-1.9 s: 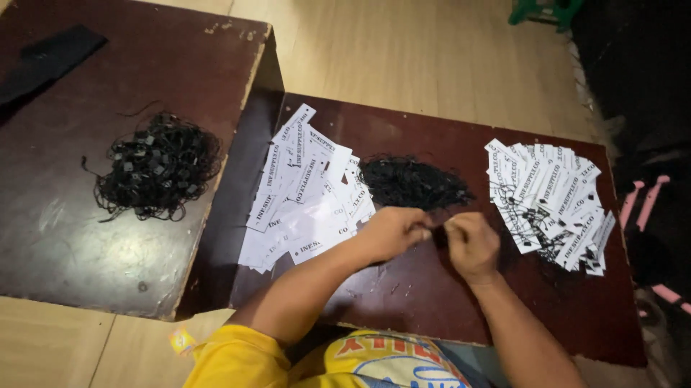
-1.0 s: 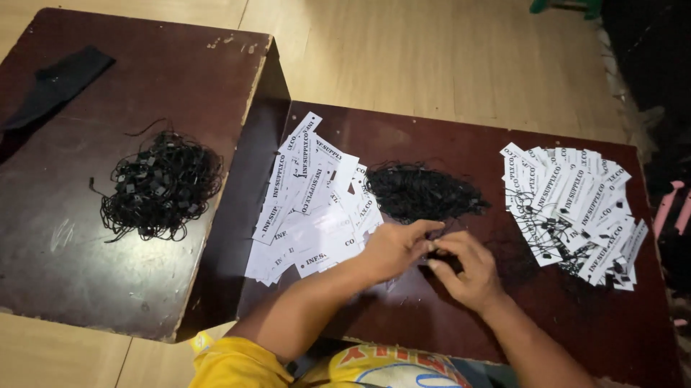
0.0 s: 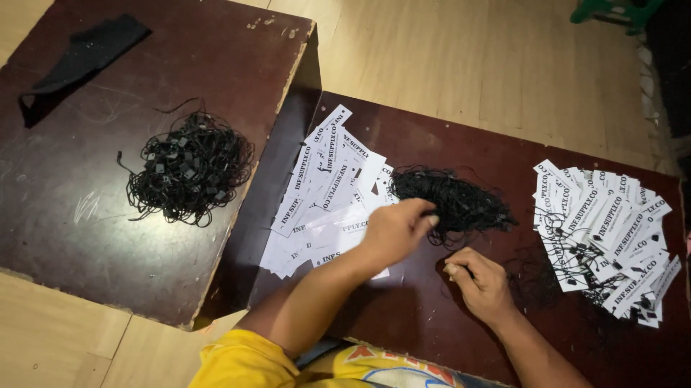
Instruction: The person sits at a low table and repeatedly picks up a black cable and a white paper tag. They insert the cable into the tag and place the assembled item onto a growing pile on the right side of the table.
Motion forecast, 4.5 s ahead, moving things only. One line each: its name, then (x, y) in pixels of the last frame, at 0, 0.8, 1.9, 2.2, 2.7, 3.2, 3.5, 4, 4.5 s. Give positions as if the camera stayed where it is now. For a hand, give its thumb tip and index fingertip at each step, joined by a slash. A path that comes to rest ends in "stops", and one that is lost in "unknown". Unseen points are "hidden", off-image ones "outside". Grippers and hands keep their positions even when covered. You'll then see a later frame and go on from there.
thin black cable: (445, 264) (442, 201) (403, 234) (396, 206) (399, 206) (402, 203) (400, 204) (399, 206) (405, 200)
white paper tag: hidden hidden hidden (358, 177) (376, 206) (375, 217) (377, 220) (383, 215) (390, 212)
left hand: (433, 219)/(433, 207) (403, 192)/(406, 183) (343, 168)/(342, 158) (366, 190)/(369, 169) (380, 205)/(387, 192) (390, 204)/(399, 195) (395, 197)/(402, 199) (400, 200)/(400, 204) (400, 195)/(400, 202)
right hand: (451, 265)/(448, 268) (458, 204)/(458, 206) (407, 228)/(405, 233) (399, 200)/(396, 203) (398, 197)/(400, 201) (405, 199)/(406, 201) (403, 202)/(403, 205) (398, 206)/(402, 210) (400, 207)/(407, 191)

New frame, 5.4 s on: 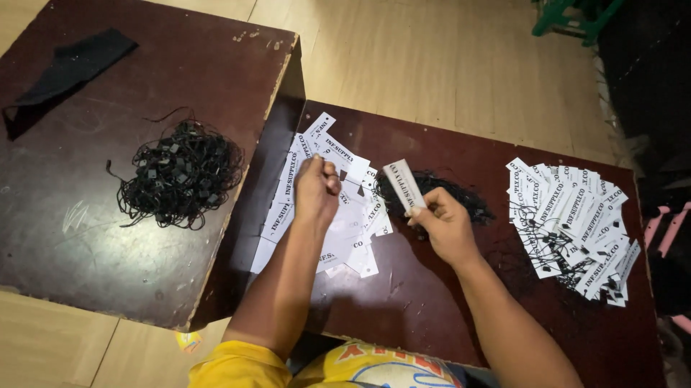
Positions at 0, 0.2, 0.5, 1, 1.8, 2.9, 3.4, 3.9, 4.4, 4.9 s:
thin black cable: (376, 196) (379, 198) (439, 228) (495, 258) (576, 276) (565, 272) (546, 264) hidden hidden hidden
white paper tag: (405, 186) (417, 186) (437, 194) (508, 219) (610, 248) (575, 241) (549, 235) hidden hidden hidden
left hand: (316, 156)/(316, 161) (324, 155)/(326, 164) (411, 216)/(412, 210) (442, 266)/(459, 235) (437, 265)/(445, 247) (465, 271)/(476, 255) (465, 267)/(474, 256) (435, 214)/(442, 208) (427, 217)/(441, 211) (434, 232)/(443, 230)
right hand: (413, 210)/(417, 211) (425, 211)/(427, 210) (445, 221)/(447, 221) (506, 248)/(507, 244) (588, 272)/(603, 274) (573, 267)/(587, 263) (548, 258)/(558, 254) (483, 214)/(481, 210) (454, 233)/(454, 234) (453, 235)/(454, 241)

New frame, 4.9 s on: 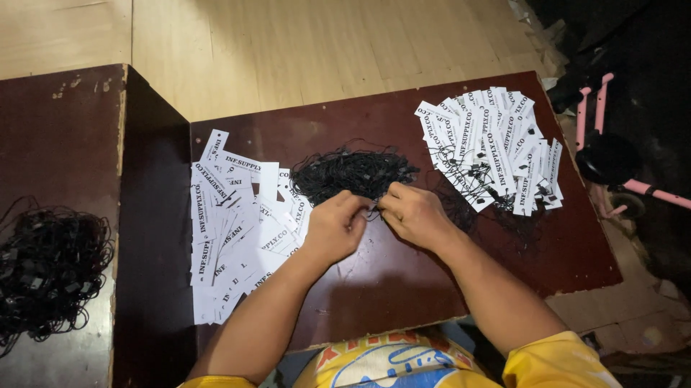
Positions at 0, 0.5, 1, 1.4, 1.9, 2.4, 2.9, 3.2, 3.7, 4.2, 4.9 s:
thin black cable: (374, 208) (371, 211) (372, 206) (374, 207) (373, 210) (378, 202) (388, 184) (381, 187) (377, 209) (376, 202) (368, 202)
left hand: (364, 212)/(371, 207) (363, 216)/(364, 214) (365, 213)/(361, 216) (366, 212)/(366, 208) (374, 218)/(380, 191) (370, 209)/(371, 206) (347, 191)/(348, 193) (342, 186)/(342, 189) (373, 212)/(374, 217) (355, 197)/(354, 201) (352, 196)/(360, 192)
right hand: (385, 207)/(388, 212) (378, 207)/(386, 213) (381, 204)/(385, 211) (380, 206)/(385, 211) (380, 204)/(377, 203) (394, 192)/(386, 193) (427, 169)/(419, 167) (410, 173)/(405, 180) (374, 220)/(365, 195) (396, 195)/(391, 197) (377, 200)/(375, 208)

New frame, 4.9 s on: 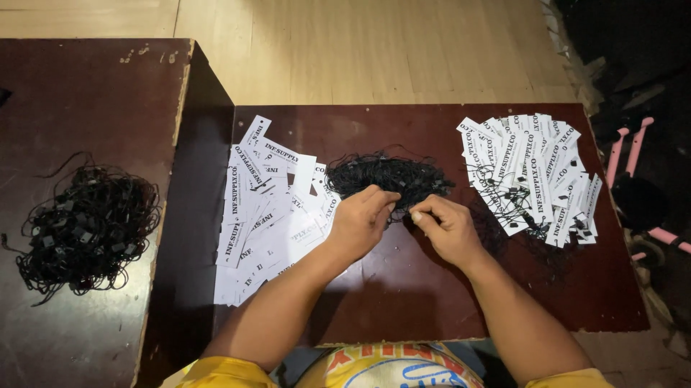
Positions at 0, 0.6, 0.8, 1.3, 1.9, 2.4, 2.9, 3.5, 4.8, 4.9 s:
thin black cable: (405, 209) (401, 216) (403, 218) (400, 220) (397, 233) (395, 234) (393, 234) (371, 242) (351, 229) (351, 228)
left hand: (390, 201)/(399, 199) (401, 217)/(406, 202) (402, 218)/(410, 207) (394, 205)/(397, 198) (274, 168)/(248, 168) (273, 172)/(252, 167) (274, 170)/(247, 168) (278, 170)/(254, 169) (259, 167)/(248, 157) (262, 168)/(252, 155)
right hand: (414, 209)/(410, 216) (402, 225)/(405, 221) (404, 221)/(406, 226) (409, 218)/(407, 226) (400, 225)/(400, 236) (398, 226)/(397, 233) (397, 228)/(396, 234) (376, 240)/(375, 244) (355, 223)/(355, 227) (357, 222)/(356, 227)

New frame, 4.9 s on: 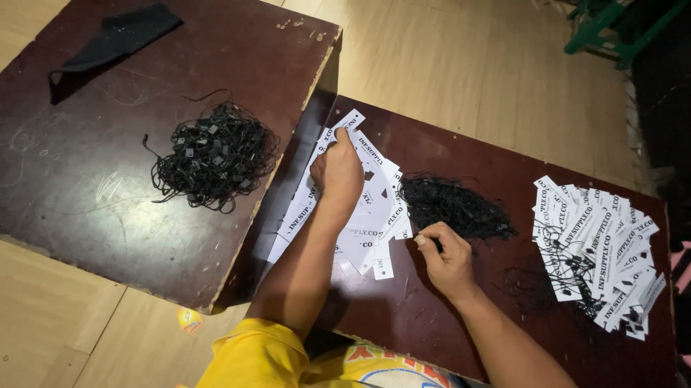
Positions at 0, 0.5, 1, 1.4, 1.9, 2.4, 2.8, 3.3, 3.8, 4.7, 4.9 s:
white paper tag: hidden (365, 141) (378, 144) (355, 129) (355, 135) (356, 140) (357, 140) (365, 144) (366, 146) (386, 147) (386, 142)
left hand: (346, 156)/(343, 142) (355, 151)/(353, 143) (375, 153)/(367, 156) (348, 144)/(350, 140) (340, 151)/(342, 152) (371, 169)/(361, 158) (367, 175)/(362, 155) (367, 178)/(364, 168) (353, 163)/(343, 157) (355, 146)/(358, 144) (381, 178)/(369, 164)

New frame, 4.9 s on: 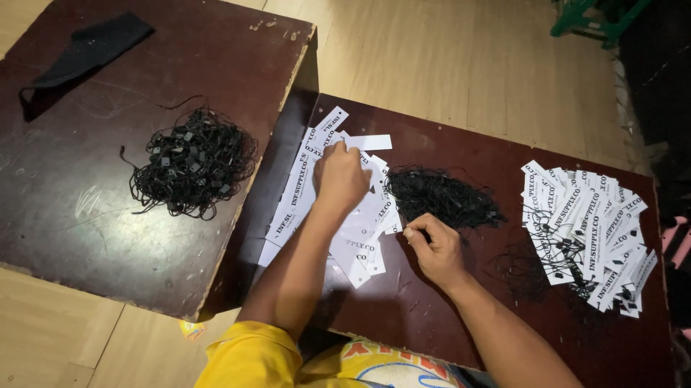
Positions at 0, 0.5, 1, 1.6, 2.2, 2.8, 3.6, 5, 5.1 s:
thin black cable: (405, 232) (405, 231) (405, 231) (404, 232) (404, 232) (405, 232) (405, 231) (416, 223) (418, 222)
white paper tag: hidden hidden hidden hidden hidden hidden (355, 157) (400, 216) (400, 215)
left hand: (368, 174)/(355, 160) (340, 156)/(341, 150) (362, 194)/(356, 169) (387, 157)/(386, 153) (358, 227)/(351, 200) (352, 164)/(344, 168) (346, 158)/(340, 163) (401, 211)/(418, 204) (400, 207)/(418, 203)
right hand: (409, 226)/(407, 232) (409, 226)/(407, 232) (409, 226)/(408, 232) (408, 227)/(407, 232) (408, 227)/(407, 233) (408, 227)/(407, 233) (409, 226)/(408, 230) (421, 220)/(419, 225) (425, 218)/(422, 222)

